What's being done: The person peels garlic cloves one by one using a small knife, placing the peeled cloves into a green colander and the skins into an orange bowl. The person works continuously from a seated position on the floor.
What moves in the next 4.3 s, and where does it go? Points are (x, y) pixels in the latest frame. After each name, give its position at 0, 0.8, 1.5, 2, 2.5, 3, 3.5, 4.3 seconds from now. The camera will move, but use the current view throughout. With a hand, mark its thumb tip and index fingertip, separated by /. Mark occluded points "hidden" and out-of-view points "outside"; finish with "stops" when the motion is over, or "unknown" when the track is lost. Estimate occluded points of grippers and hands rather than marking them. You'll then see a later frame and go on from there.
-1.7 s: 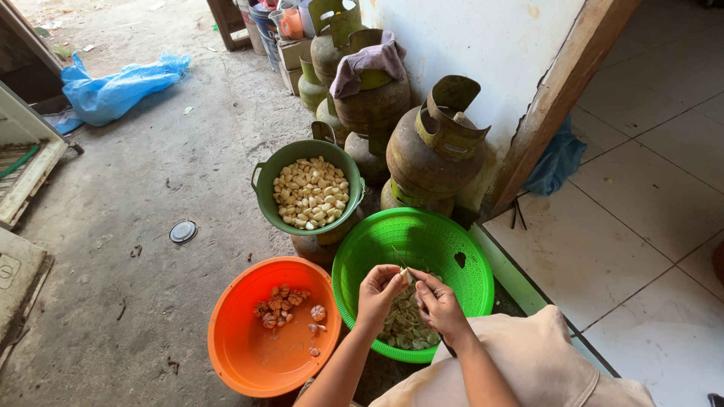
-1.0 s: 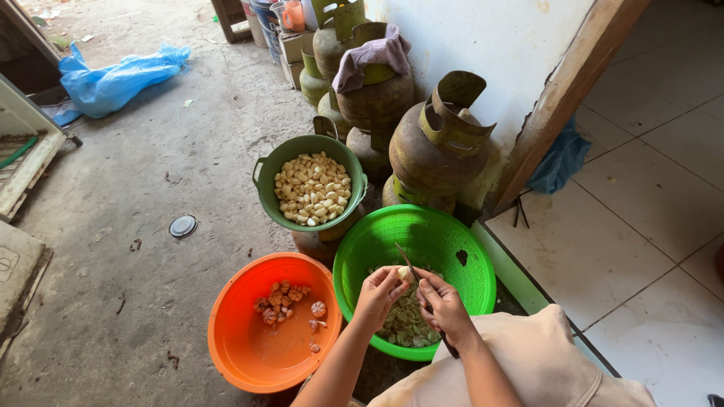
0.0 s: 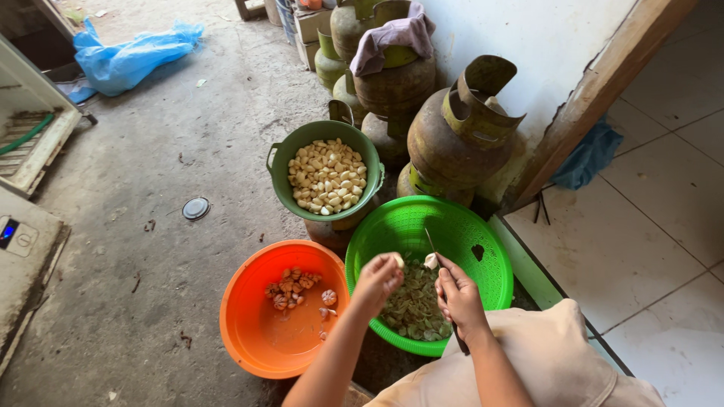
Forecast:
small knife: (440, 265) (431, 273) (416, 282) (433, 289) (438, 277) (438, 271) (421, 282) (428, 275)
garlic clove: (397, 261) (395, 272) (406, 273) (419, 270) (427, 271) (419, 272) stops
left hand: (395, 259)/(399, 258) (390, 265)/(401, 264) (406, 274)/(403, 268) (421, 274)/(419, 271) (426, 275)/(427, 268) (419, 275)/(422, 267) (413, 270)/(415, 264) (412, 268)/(416, 261)
right hand: (442, 272)/(434, 255) (431, 279)/(426, 263) (420, 291)/(413, 271) (433, 282)/(424, 274) (446, 278)/(441, 280) (442, 276)/(433, 274) (426, 287)/(419, 270) (436, 279)/(424, 269)

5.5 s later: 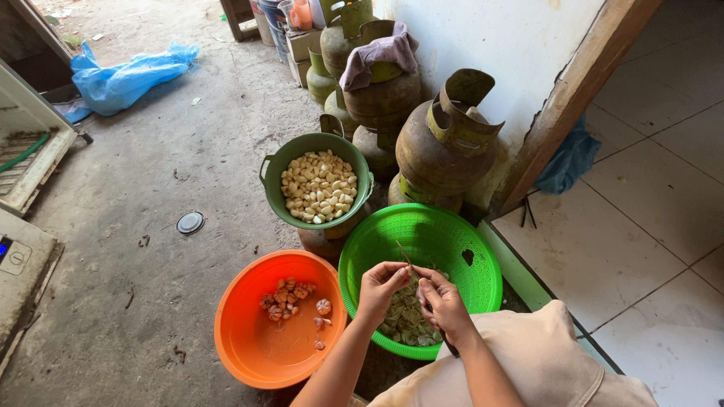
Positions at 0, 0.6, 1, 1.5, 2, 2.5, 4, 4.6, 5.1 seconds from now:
small knife: (415, 275) (413, 276) (410, 275) (424, 268) (412, 272) (420, 281) (398, 288) (396, 283) (400, 279)
garlic clove: (319, 322) (319, 322) (319, 322) (319, 322) (319, 322) (319, 322) (345, 293) (390, 287) (398, 285)
left hand: (403, 270)/(406, 266) (401, 270)/(402, 267) (400, 270)/(401, 268) (406, 274)/(407, 266) (341, 184)/(327, 171) (311, 298)/(311, 293) (343, 296)/(347, 292) (391, 284)/(396, 283) (400, 287)/(403, 284)
right hand: (421, 282)/(410, 270) (419, 283)/(408, 269) (416, 285)/(407, 271) (430, 277)/(420, 262) (419, 287)/(420, 272) (419, 295)/(422, 293) (396, 295)/(394, 277) (403, 295)/(401, 274) (408, 292)/(405, 284)

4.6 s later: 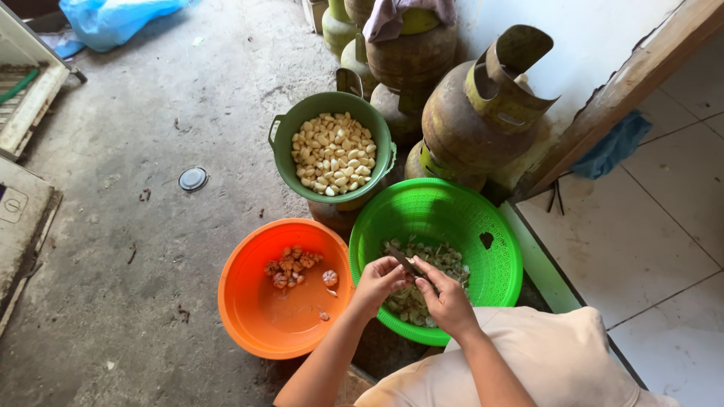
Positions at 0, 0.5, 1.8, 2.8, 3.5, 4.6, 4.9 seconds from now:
small knife: (409, 267) (414, 261) (421, 266) (458, 257) (417, 256) (428, 257) (424, 257)
garlic clove: (402, 269) (411, 268) (415, 269) (421, 264) (415, 260) (418, 254) (419, 251)
left hand: (403, 265)/(407, 265) (413, 269)/(415, 267) (410, 269)/(419, 263) (409, 265)/(417, 254) (411, 251)/(411, 251) (412, 257)/(411, 247) (420, 256)/(417, 245)
right hand: (417, 281)/(416, 258) (421, 276)/(418, 267) (430, 268)/(426, 276) (463, 254)/(457, 259) (424, 269)/(419, 251) stops

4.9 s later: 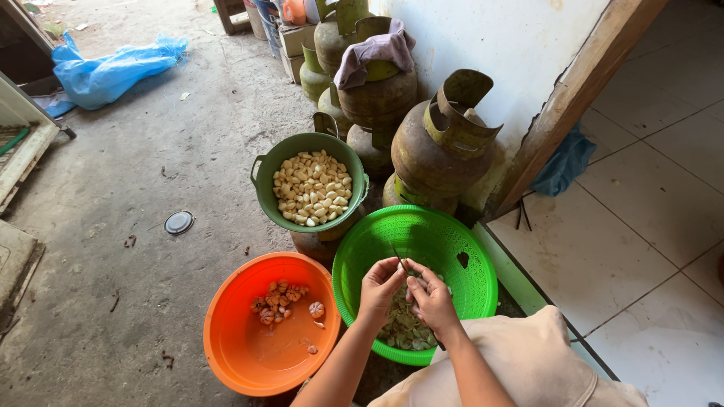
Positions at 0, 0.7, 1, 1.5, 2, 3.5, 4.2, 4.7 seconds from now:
small knife: (405, 270) (412, 272) (410, 272) (408, 272) (414, 268) (415, 272) (407, 273) (421, 272)

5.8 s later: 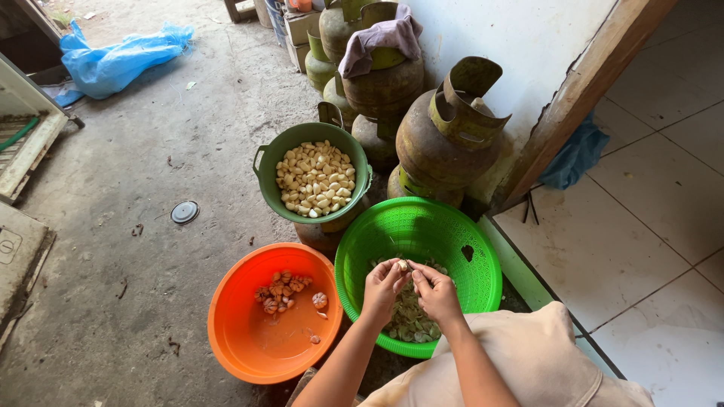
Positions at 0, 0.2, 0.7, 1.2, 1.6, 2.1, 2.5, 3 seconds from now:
small knife: (408, 268) (417, 266) (432, 254) (433, 264) (424, 275) (414, 283) (407, 289) (393, 289)
garlic clove: (315, 339) (315, 339) (315, 339) (315, 339) (315, 339) (315, 339) (314, 350) (326, 295)
left hand: (397, 263)/(401, 261) (400, 265)/(404, 260) (392, 266)/(398, 257) (392, 266)/(391, 261) (350, 183)/(340, 171) (299, 324)/(300, 319) (321, 348)/(323, 347) (328, 300)/(330, 295)
right hand: (414, 273)/(407, 262) (423, 268)/(417, 257) (436, 267)/(433, 253) (423, 275)/(426, 273) (419, 287)/(425, 270) (413, 298)/(413, 287) (402, 306)/(410, 297) (387, 295)/(386, 274)

